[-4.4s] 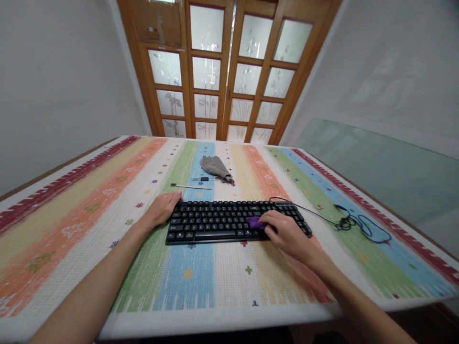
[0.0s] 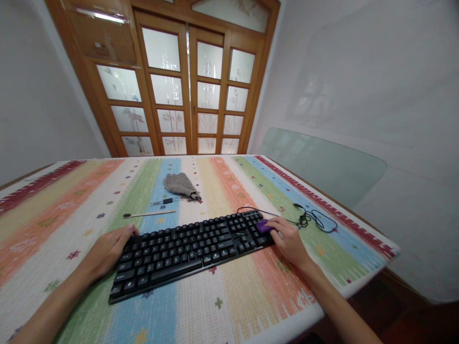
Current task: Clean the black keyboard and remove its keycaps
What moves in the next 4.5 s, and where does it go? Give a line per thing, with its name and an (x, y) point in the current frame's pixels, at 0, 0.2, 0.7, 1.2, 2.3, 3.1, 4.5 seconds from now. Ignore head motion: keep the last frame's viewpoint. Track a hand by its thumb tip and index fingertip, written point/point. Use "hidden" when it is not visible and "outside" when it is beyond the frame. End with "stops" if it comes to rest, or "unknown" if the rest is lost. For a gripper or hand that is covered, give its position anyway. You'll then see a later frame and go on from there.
purple cleaning cloth: (263, 226) (265, 230) (263, 230) (277, 225) (266, 229) (262, 227) (256, 231)
right hand: (272, 228)/(264, 229) (272, 229)/(266, 234) (271, 230)/(263, 233) (286, 224)/(278, 223) (272, 234)/(265, 235) (268, 234)/(263, 236) (265, 234)/(258, 236)

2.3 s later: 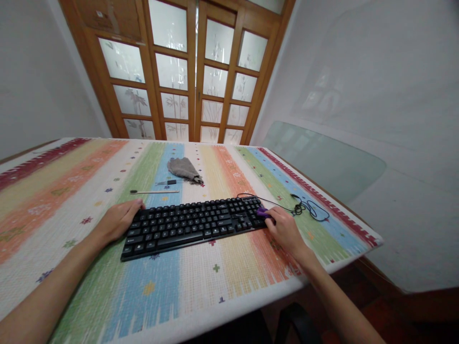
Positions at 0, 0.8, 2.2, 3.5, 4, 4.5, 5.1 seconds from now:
purple cleaning cloth: (263, 213) (259, 212) (253, 214) (257, 219) (248, 220) (252, 212) (240, 223)
right hand: (268, 218)/(262, 219) (265, 218)/(259, 219) (262, 217)/(254, 218) (264, 223)/(259, 227) (253, 227)/(248, 229) (259, 214)/(252, 212) (246, 230)/(243, 233)

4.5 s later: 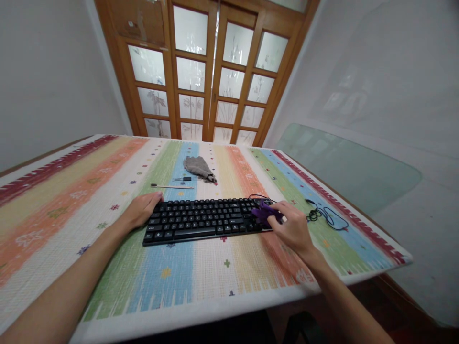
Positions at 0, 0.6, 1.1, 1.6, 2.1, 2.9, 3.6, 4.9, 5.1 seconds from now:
purple cleaning cloth: (265, 213) (251, 222) (247, 219) (248, 221) (245, 221) (251, 224) (242, 217) (228, 219) (226, 220)
right hand: (272, 216)/(265, 213) (258, 230)/(254, 233) (254, 221)/(250, 226) (255, 230)/(249, 233) (251, 230)/(244, 232) (255, 230)/(248, 231) (246, 223)/(240, 221) (233, 224)/(226, 227) (229, 228)/(220, 228)

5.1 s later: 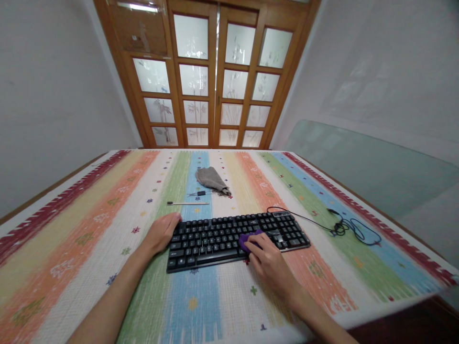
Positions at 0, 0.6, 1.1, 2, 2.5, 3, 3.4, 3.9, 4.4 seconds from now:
purple cleaning cloth: (247, 240) (246, 244) (235, 248) (226, 240) (228, 245) (230, 242) (231, 242) (220, 245) (173, 254)
right hand: (251, 249)/(241, 249) (252, 252)/(246, 256) (243, 254)/(240, 261) (235, 241)/(231, 249) (236, 248)/(232, 255) (236, 251)/(230, 257) (236, 254)/(230, 256) (228, 252)/(220, 253) (166, 270)/(165, 273)

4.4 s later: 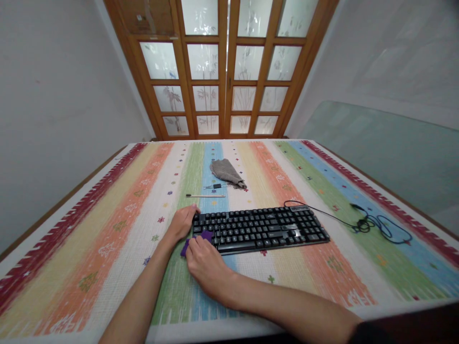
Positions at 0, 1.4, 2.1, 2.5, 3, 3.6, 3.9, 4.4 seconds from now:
purple cleaning cloth: (196, 242) (200, 243) (208, 244) (217, 245) (206, 242) (210, 241) (214, 241) (218, 240)
right hand: (191, 256)/(190, 257) (202, 250)/(201, 252) (214, 247)/(213, 250) (223, 252)/(221, 256) (213, 247)/(211, 251) (217, 247)/(212, 248) (223, 252)/(216, 251) (224, 248)/(220, 250)

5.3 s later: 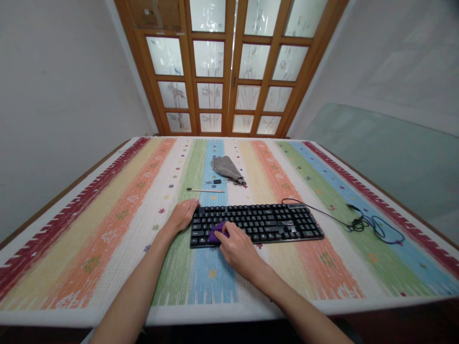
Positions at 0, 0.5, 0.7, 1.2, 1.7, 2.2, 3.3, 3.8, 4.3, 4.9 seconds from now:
purple cleaning cloth: (217, 232) (229, 229) (219, 227) (223, 234) (218, 229) (229, 234) (228, 228) (235, 237) (237, 235) (240, 228)
right hand: (223, 240)/(216, 239) (236, 232)/(228, 231) (229, 231)/(220, 228) (228, 241)/(226, 243) (226, 234)/(218, 230) (235, 241)/(229, 242) (237, 235)/(227, 229) (244, 246)/(236, 247) (242, 244)/(237, 241) (250, 236)/(242, 234)

